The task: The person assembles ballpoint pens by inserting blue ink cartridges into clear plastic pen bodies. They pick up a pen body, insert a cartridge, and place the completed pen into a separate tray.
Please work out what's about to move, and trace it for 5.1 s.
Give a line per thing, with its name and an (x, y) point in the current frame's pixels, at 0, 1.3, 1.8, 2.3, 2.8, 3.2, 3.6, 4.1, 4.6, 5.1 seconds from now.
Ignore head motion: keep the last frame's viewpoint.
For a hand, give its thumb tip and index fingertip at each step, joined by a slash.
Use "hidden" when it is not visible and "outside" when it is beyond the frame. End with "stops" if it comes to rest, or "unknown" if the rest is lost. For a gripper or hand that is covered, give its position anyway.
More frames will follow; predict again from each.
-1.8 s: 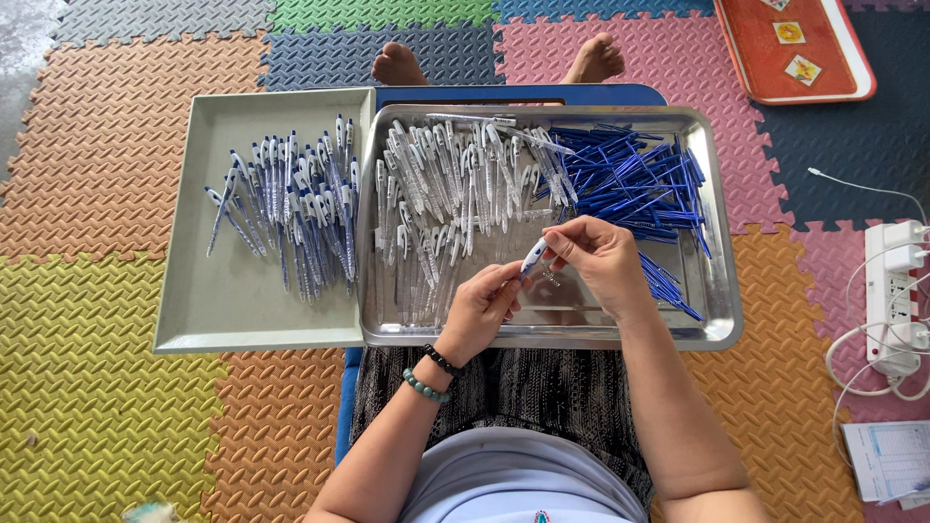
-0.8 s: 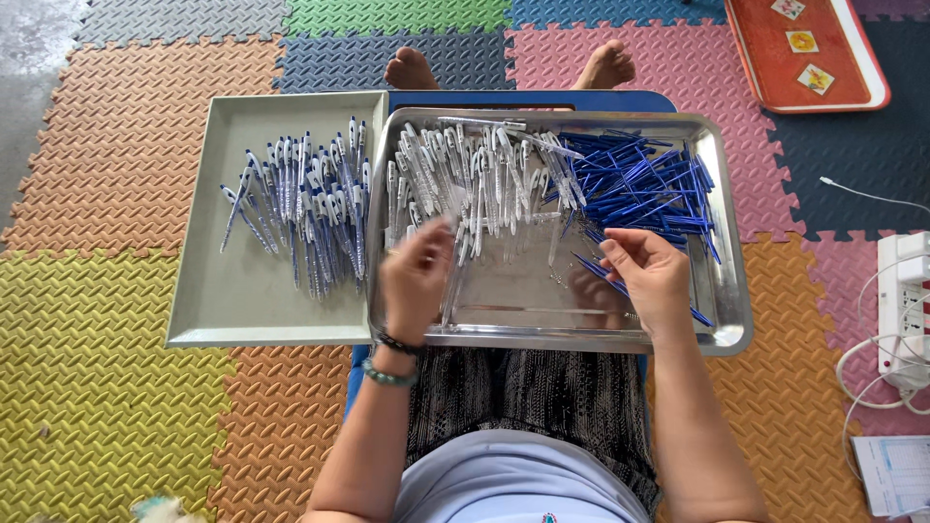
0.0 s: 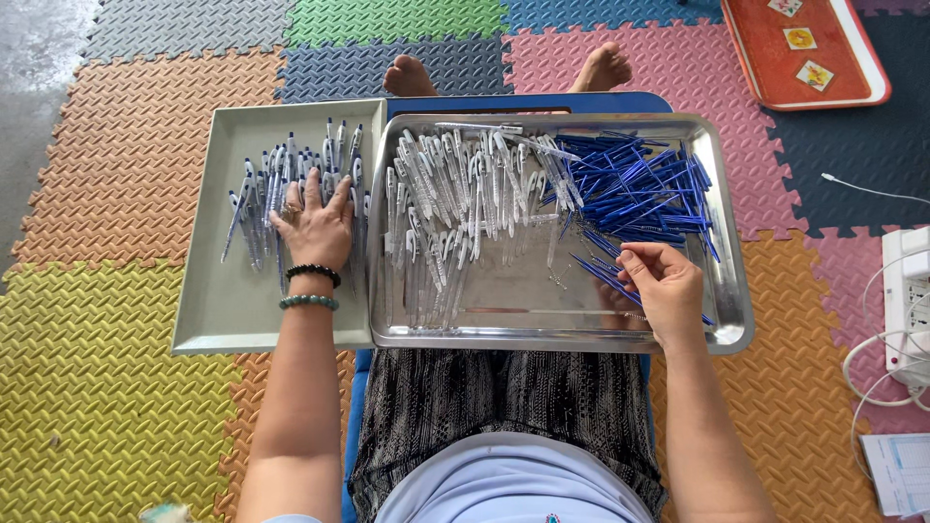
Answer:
clear pen body with white clip: hidden (448, 268) (523, 280) (537, 283) (537, 283) (520, 267) (517, 280) (513, 280) (524, 273) (535, 286)
thin blue ink cartridge: hidden hidden hidden hidden hidden hidden (600, 273) (602, 266) (602, 265) (614, 241)
left hand: (352, 201)/(349, 182) (457, 296)/(457, 294) (515, 302)/(518, 288) (529, 302)/(529, 291) (530, 302)/(530, 291) (514, 283)/(521, 270) (515, 277)/(518, 256) (513, 278)/(518, 256) (527, 288)/(525, 261) (534, 298)/(541, 278)
right hand: (624, 251)/(626, 248) (583, 264)/(575, 256) (578, 252)/(587, 244) (564, 259)/(573, 248) (567, 259)/(567, 256) (611, 277)/(611, 276) (613, 280)/(617, 281) (614, 282)/(619, 282) (598, 267)/(617, 261) (618, 235)/(644, 200)

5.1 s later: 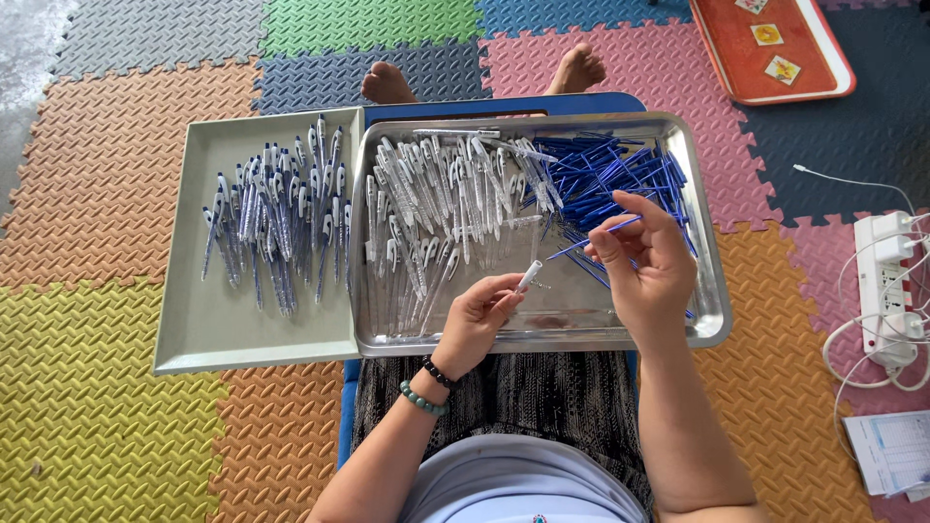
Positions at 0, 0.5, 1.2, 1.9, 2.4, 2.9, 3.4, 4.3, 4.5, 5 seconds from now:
clear pen body with white clip: (520, 286) (527, 284) (525, 284) (529, 284) (529, 292) (528, 288) (486, 272) (458, 219) (447, 208) (503, 265)
thin blue ink cartridge: (593, 238) (556, 243) (526, 281) (535, 276) (551, 264) (576, 246) (606, 239) (612, 269) hidden hidden
left hand: (519, 298)/(525, 279) (523, 301)/(529, 279) (523, 300)/(526, 275) (516, 299)/(523, 268) (518, 302)/(523, 271) (506, 299)/(516, 276) (493, 254)/(490, 228) (418, 231)/(416, 215) (442, 256)/(439, 224) (512, 290)/(515, 268)
right hand: (596, 233)/(619, 197) (554, 245)/(577, 198) (543, 246)/(537, 244) (562, 228)/(558, 228) (584, 227)/(580, 228) (618, 219)/(614, 220) (636, 220)/(632, 221) (615, 229)/(615, 230) (555, 263)/(559, 259) (550, 274)/(558, 267)

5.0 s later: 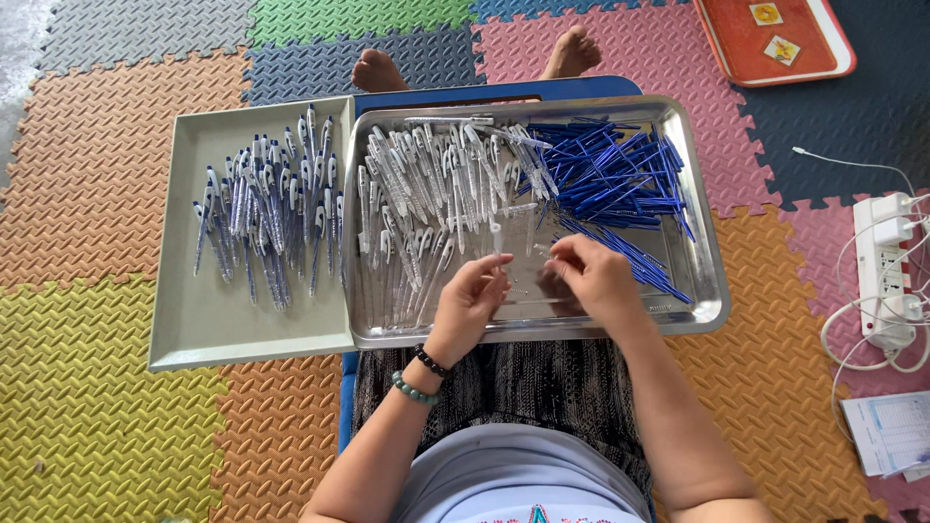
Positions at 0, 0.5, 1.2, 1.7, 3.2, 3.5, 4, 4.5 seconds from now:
clear pen body with white clip: (497, 254) (517, 265) (516, 263) (501, 255) (515, 268) (501, 260) (494, 263) (497, 266)
blue plastic pen insert: hidden hidden hidden hidden hidden hidden (634, 226) (581, 237)
right hand: (545, 263)/(553, 255) (559, 232)/(558, 229) (557, 224)/(553, 221) (567, 234)/(570, 233) (531, 236)/(535, 231) (630, 195)/(634, 192) (620, 227)/(620, 218) (587, 235)/(592, 224)

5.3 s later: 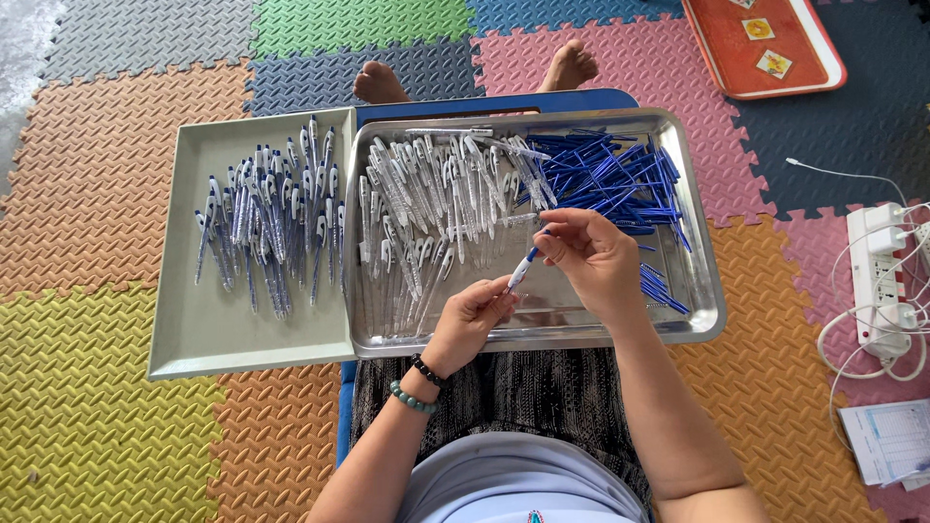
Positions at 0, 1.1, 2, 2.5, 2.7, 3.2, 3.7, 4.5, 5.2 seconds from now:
clear pen body with white clip: (513, 282) (513, 280) (511, 277) (513, 280) (514, 279) (515, 278) (366, 230) hidden hidden
clear pen body with white clip: (434, 291) (434, 291) (434, 291) (434, 291) (434, 291) (434, 291) (434, 291) (444, 276) (510, 284)
left hand: (509, 297)/(516, 276) (510, 297)/(515, 276) (507, 295)/(515, 275) (510, 297)/(516, 276) (511, 298)/(516, 277) (510, 296)/(516, 276) (379, 246)/(374, 233) (450, 296)/(434, 294) (509, 294)/(514, 278)
right hand: (539, 241)/(545, 218) (540, 240)/(541, 229) (528, 242)/(529, 242) (527, 247)/(531, 247) (527, 247)/(532, 248) (530, 245)/(531, 240) (581, 245)/(584, 236) (528, 289)/(535, 287) (536, 259)/(543, 246)

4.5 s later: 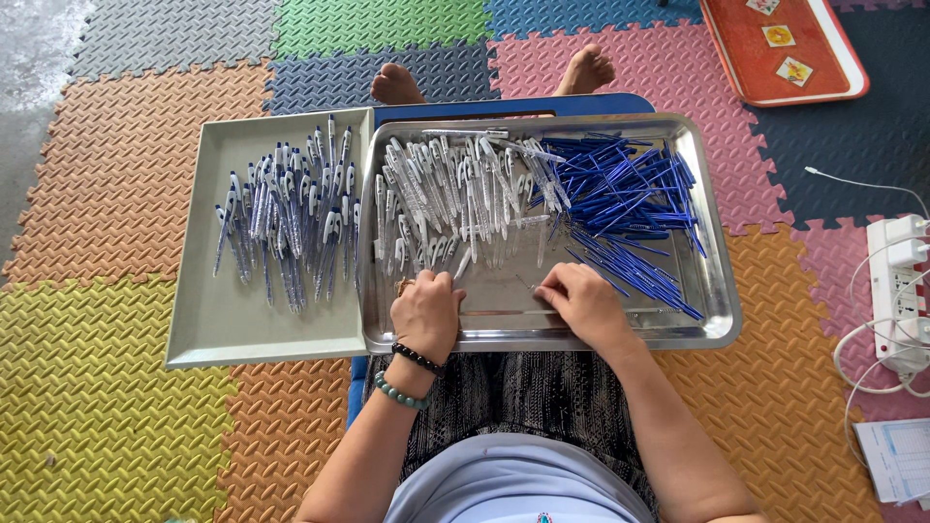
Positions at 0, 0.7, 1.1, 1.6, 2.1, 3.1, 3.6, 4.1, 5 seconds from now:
clear pen body with white clip: (456, 276) (522, 285) (527, 288) (527, 285) (512, 276) (527, 275) (532, 281) (534, 283) (518, 278)
thin blue ink cartridge: hidden hidden hidden hidden (604, 250) (586, 249) (579, 260) (558, 268) hidden
left hand: (461, 296)/(445, 294) (520, 295)/(525, 279) (525, 299)/(530, 282) (526, 298)/(532, 282) (518, 290)/(522, 273) (517, 292)/(525, 274) (520, 294)/(530, 279) (524, 297)/(532, 284) (514, 291)/(520, 275)
right hand: (539, 292)/(546, 289) (549, 261)/(556, 248) (546, 263)/(551, 252) (543, 269)/(549, 261) (605, 241)/(606, 240) (599, 245)/(594, 245) (594, 248)/(597, 248) (573, 253)/(562, 255) (633, 221)/(625, 192)

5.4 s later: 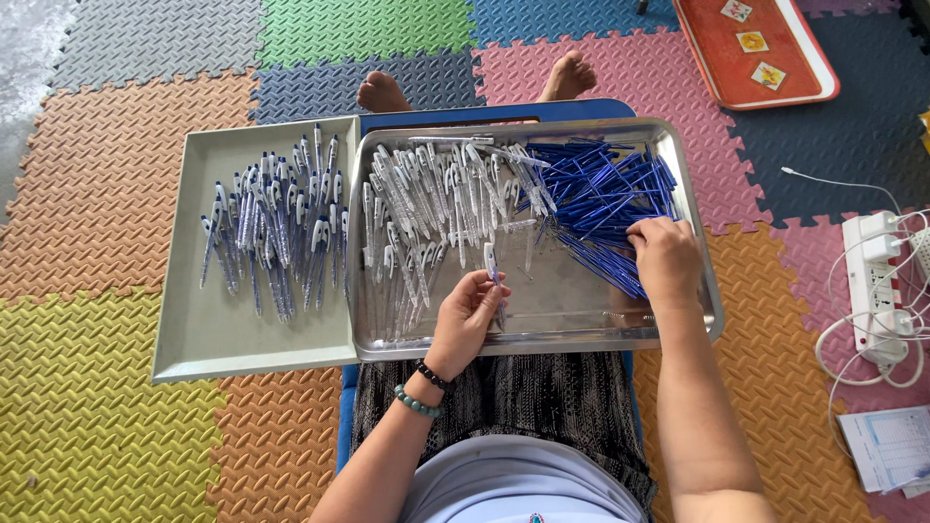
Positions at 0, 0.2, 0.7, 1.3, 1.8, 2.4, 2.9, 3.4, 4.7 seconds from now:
clear pen body with white clip: (494, 282) (497, 281) (504, 282) stops
blue plastic pen insert: (636, 237) (635, 238) (582, 247) (549, 249) (542, 246) (538, 244) (523, 244) (521, 240) (526, 258)
left hand: (498, 288)/(502, 276) (499, 289)/(503, 276) (506, 295)/(509, 281) (507, 297)/(513, 284) (508, 298)/(514, 285) (508, 297)/(514, 284) (507, 297)/(521, 285) (502, 298)/(519, 289) (502, 297)/(507, 285)
right hand: (631, 237)/(631, 232) (630, 242)/(629, 236) (585, 247)/(594, 240) (547, 236)/(548, 231) (544, 241)/(544, 228) (542, 241)/(535, 228) (526, 241)/(520, 226) (523, 235)/(515, 224) (525, 250)/(526, 249)

